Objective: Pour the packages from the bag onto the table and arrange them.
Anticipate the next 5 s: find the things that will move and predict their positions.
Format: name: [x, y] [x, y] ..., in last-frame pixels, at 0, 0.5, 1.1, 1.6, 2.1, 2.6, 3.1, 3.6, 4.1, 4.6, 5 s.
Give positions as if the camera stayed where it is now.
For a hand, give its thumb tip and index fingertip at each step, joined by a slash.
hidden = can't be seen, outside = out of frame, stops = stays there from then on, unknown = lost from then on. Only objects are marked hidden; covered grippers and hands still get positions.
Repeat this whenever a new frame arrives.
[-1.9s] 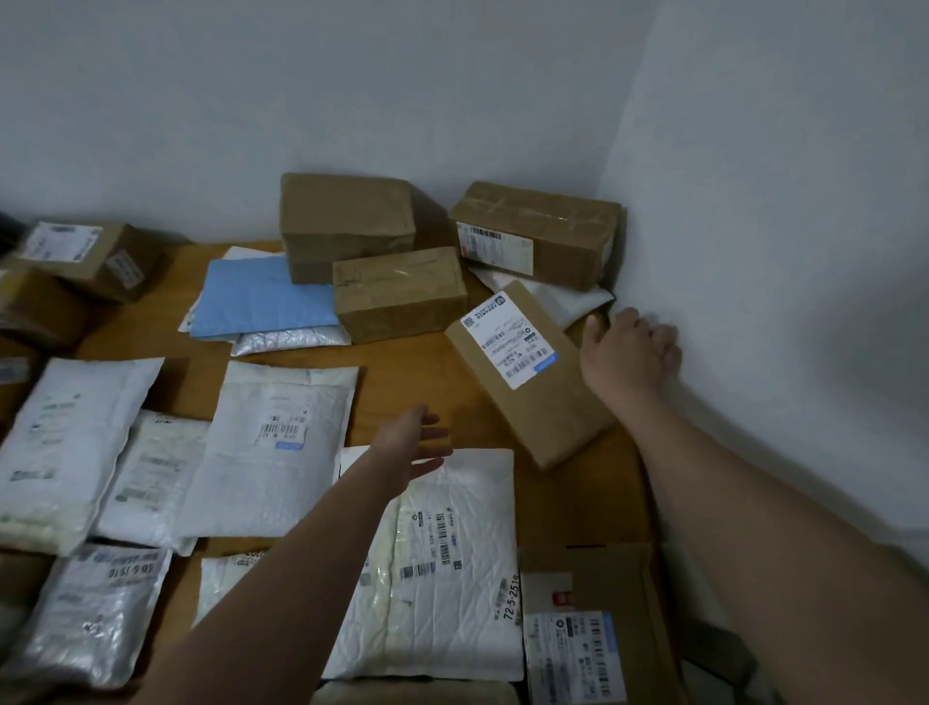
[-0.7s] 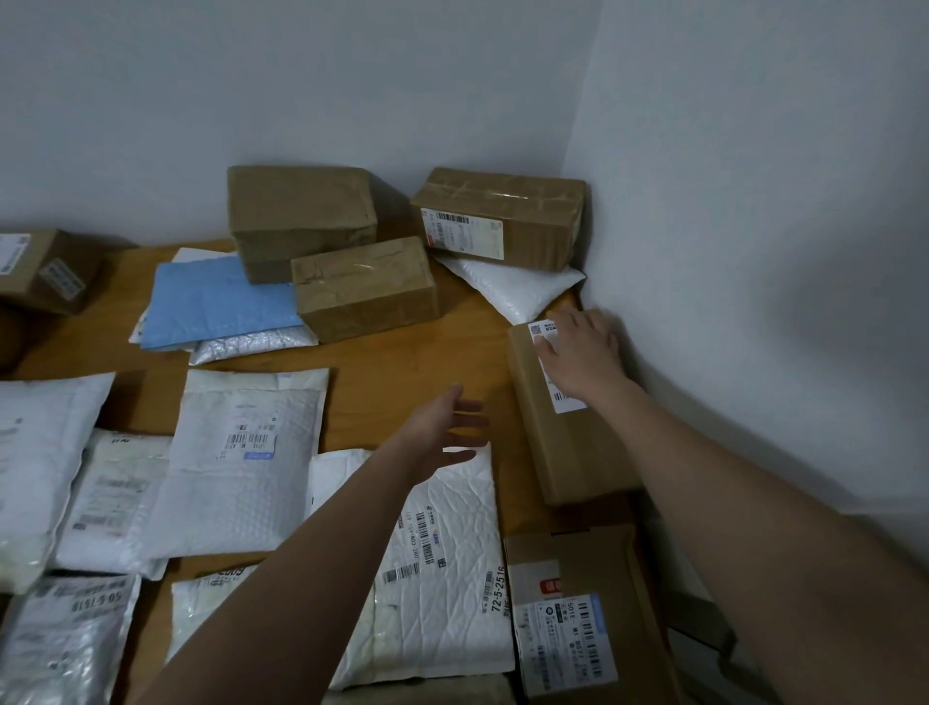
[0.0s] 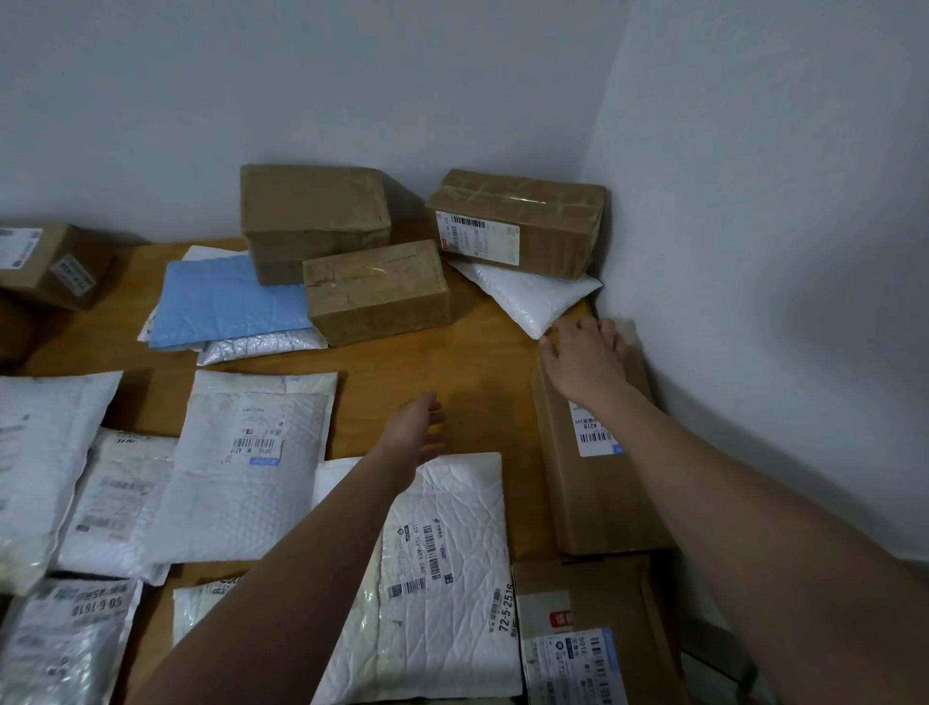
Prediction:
small cardboard box with blue-striped label: [377, 292] [377, 292] [377, 292] [379, 291] [415, 371] [428, 403] [450, 407] [466, 406] stops
long taped cardboard box: [517, 222] [517, 222] [517, 222] [517, 222] [517, 222] [517, 222] [517, 222] [517, 222] [517, 222] [451, 267] [447, 270]
small white padded mailer: [530, 295] [530, 295] [530, 295] [530, 295] [530, 295] [530, 295] [530, 295] [530, 295] [516, 287] [523, 264] [535, 261]
left hand: [433, 395]/[447, 408] [409, 359]/[402, 372] [404, 349]/[398, 366] [303, 295]/[312, 304] [321, 326]/[349, 345] [318, 369]/[348, 387] [343, 367]/[371, 386] [366, 361]/[384, 377] [391, 312]/[400, 318] [377, 301]/[383, 307] [381, 274]/[404, 288]
right hand: [548, 335]/[557, 333] [502, 332]/[511, 331] [469, 368]/[468, 367] [445, 266]/[453, 275] [481, 309]/[488, 329] [491, 319]/[489, 341] [490, 325]/[503, 362] [500, 323]/[511, 356] [543, 265]/[568, 256] [588, 242]/[589, 244] [485, 274]/[483, 287]

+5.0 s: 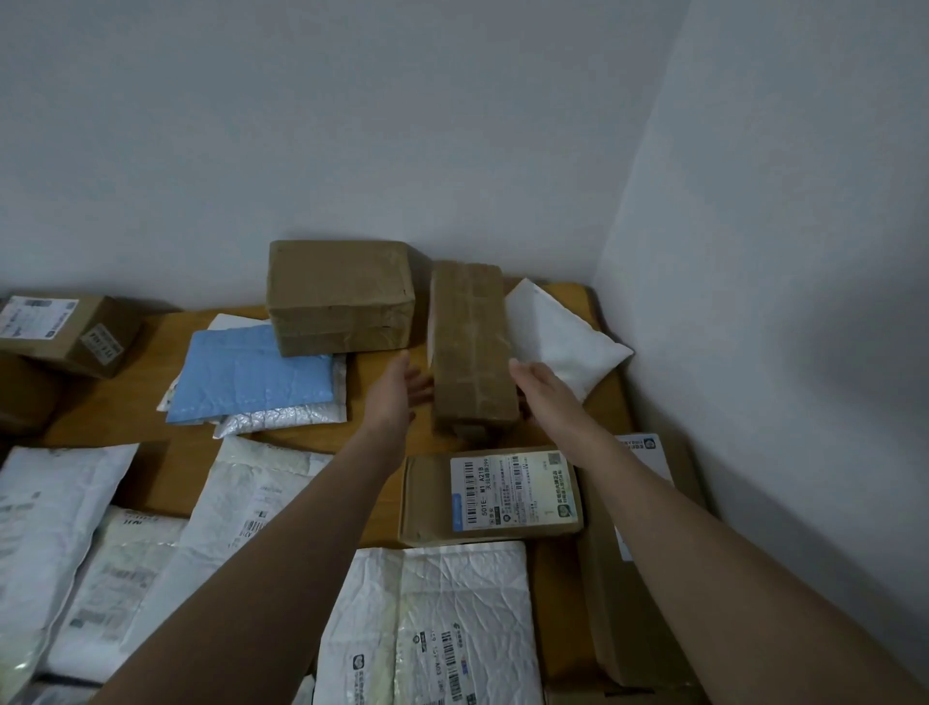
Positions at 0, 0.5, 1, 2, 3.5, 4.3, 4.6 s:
long taped cardboard box: [472, 346] [472, 353] [438, 353] [439, 355] [456, 347] [504, 324] [506, 324]
small white padded mailer: [563, 339] [563, 339] [548, 338] [521, 327] [587, 335] stops
left hand: [404, 356]/[428, 368] [393, 373]/[402, 377] [426, 361]/[430, 348] [411, 369]/[420, 349] [452, 383]/[437, 341] [474, 394]/[466, 363] [441, 396]/[442, 374]
right hand: [513, 355]/[509, 364] [536, 357]/[533, 361] [546, 367]/[557, 357] [590, 383]/[575, 361] [528, 380]/[531, 375] [554, 374]/[550, 371] [554, 386]/[550, 381]

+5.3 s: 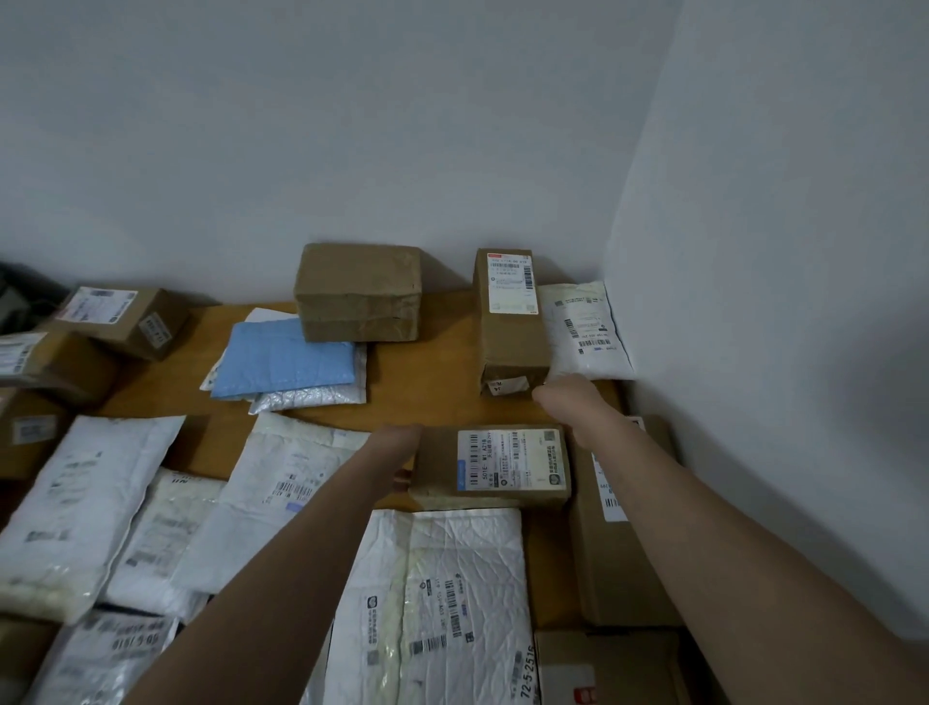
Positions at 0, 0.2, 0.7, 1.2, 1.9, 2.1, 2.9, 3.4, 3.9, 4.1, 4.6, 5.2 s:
cardboard box marked 4432: [359, 292] [359, 292] [359, 292] [359, 292] [359, 292] [359, 292] [359, 292] [359, 292] [354, 291] [340, 288] [365, 305] [339, 313]
large white bubble mailer with blue-marked label: [273, 499] [273, 499] [273, 499] [273, 499] [279, 512] [290, 511] [311, 516] stops
left hand: [423, 429]/[418, 443] [407, 437]/[399, 448] [350, 472]/[346, 473] [265, 495]/[272, 491] [145, 509]/[158, 509] [161, 499]/[166, 498] [232, 436]/[238, 438] [256, 392]/[266, 385] [296, 315]/[307, 303] [234, 289]/[254, 284] [260, 299]/[291, 312] [285, 307]/[306, 321]
right hand: [533, 393]/[544, 391] [525, 408]/[526, 410] [488, 420]/[491, 423] [396, 437]/[405, 440] [287, 471]/[315, 461] [279, 463]/[302, 459] [340, 419]/[347, 420] [346, 417]/[383, 399] [380, 308]/[420, 296] [430, 260]/[431, 252] [441, 278]/[445, 294] [437, 301]/[432, 308]

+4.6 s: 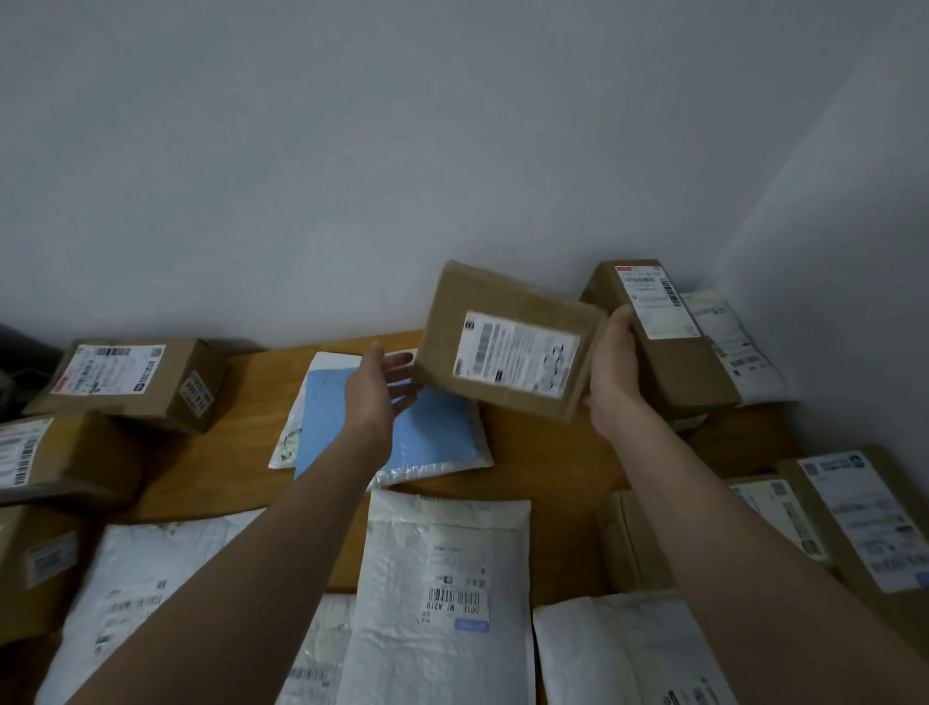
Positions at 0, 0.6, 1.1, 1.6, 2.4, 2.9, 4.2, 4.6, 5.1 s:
cardboard box marked 4432: [508, 343] [468, 355] [527, 345] [554, 333] stops
blue padded mailer: [399, 423] [399, 423] [399, 423] [399, 423] [383, 418] [360, 421] [466, 454] [470, 507] [460, 503]
left hand: [377, 348]/[410, 359] [409, 356]/[424, 367] [445, 343]/[471, 362] [469, 342]/[493, 357] [312, 424]/[300, 435] [231, 405]/[254, 414] [358, 426]/[383, 435] [375, 487]/[366, 498] [392, 506]/[392, 497]
right hand: [626, 305]/[599, 320] [613, 333]/[596, 340] [579, 367]/[594, 383] [586, 392]/[612, 386] [453, 460]/[457, 431] [506, 383]/[483, 397] [596, 390]/[564, 401] [544, 457]/[541, 468] [509, 461]/[514, 475]

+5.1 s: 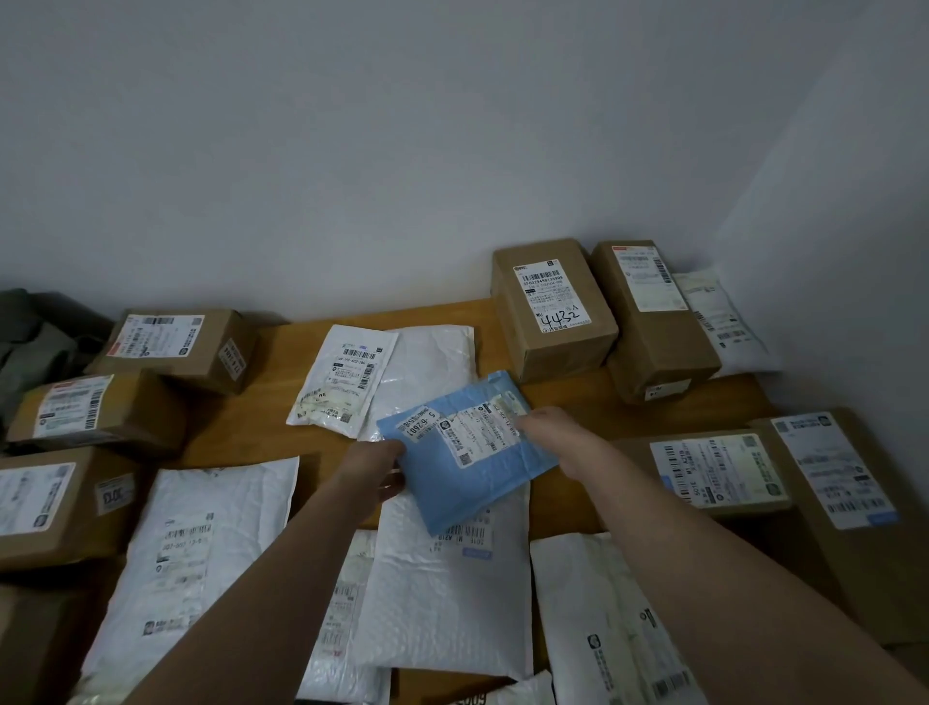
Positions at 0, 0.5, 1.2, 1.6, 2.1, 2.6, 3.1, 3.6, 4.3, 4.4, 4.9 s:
blue padded mailer: [466, 451] [480, 458] [500, 447] [501, 445] [504, 447] [405, 453] [274, 455] stops
small flat white mailer with stained label: [343, 381] [343, 381] [343, 381] [343, 381] [325, 373] [367, 348] [520, 421] [532, 424] [518, 426] [521, 427] [542, 406]
left hand: [407, 453]/[406, 447] [417, 441]/[426, 429] [393, 433]/[374, 433] [359, 432]/[349, 411] [349, 406]/[340, 400] [347, 407]/[341, 395] [449, 437]/[466, 425] [430, 440]/[442, 432] [470, 436]/[464, 420] [474, 436]/[466, 418] [491, 434]/[493, 420]
right hand: [510, 415]/[514, 430] [553, 386]/[549, 361] [522, 394]/[511, 389] [446, 406]/[432, 390] [438, 405]/[424, 392] [532, 387]/[541, 401] [562, 362]/[556, 352] [482, 462]/[494, 406] [532, 429]/[553, 394] [538, 423]/[571, 401] [578, 377]/[592, 355]

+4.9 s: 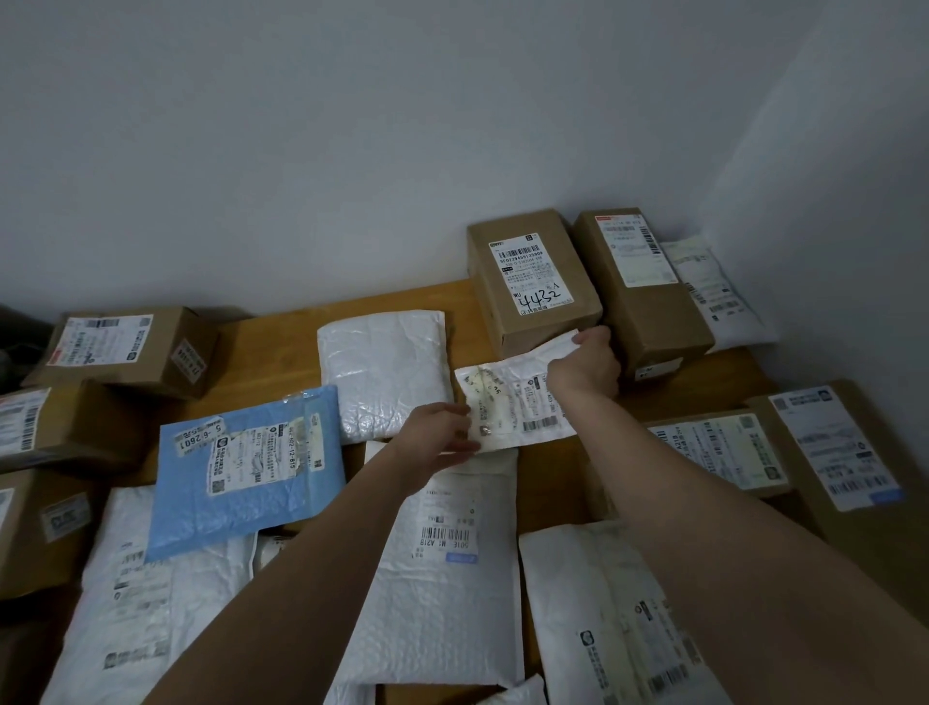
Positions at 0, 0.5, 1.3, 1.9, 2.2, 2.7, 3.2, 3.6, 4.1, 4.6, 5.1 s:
blue padded mailer: [248, 470] [248, 470] [248, 470] [248, 470] [248, 470] [248, 470] [248, 470] [234, 453] [247, 451] [249, 387] [281, 386]
small flat white mailer with stained label: [525, 395] [557, 402] stops
white bubble mailer marked 2005: [385, 372] [385, 372] [372, 378] [370, 321] [384, 331] [393, 336] [412, 328] stops
left hand: [472, 429]/[473, 413] [458, 429]/[470, 410] [341, 461]/[348, 435] [369, 416]/[377, 365] [323, 432]/[316, 421] [354, 395]/[334, 378] [366, 381]/[355, 369] [250, 397]/[240, 388] [163, 477]/[148, 490] [183, 448]/[165, 434] [227, 434]/[214, 438]
right hand: [563, 362]/[577, 337] [509, 404]/[486, 394] [418, 416]/[439, 415] [379, 341]/[373, 357] [437, 351]/[430, 358] [438, 417]/[452, 411] [446, 418]/[447, 404] [422, 416]/[443, 409] [328, 440]/[341, 421] [324, 372]/[323, 372] [347, 392]/[356, 364]

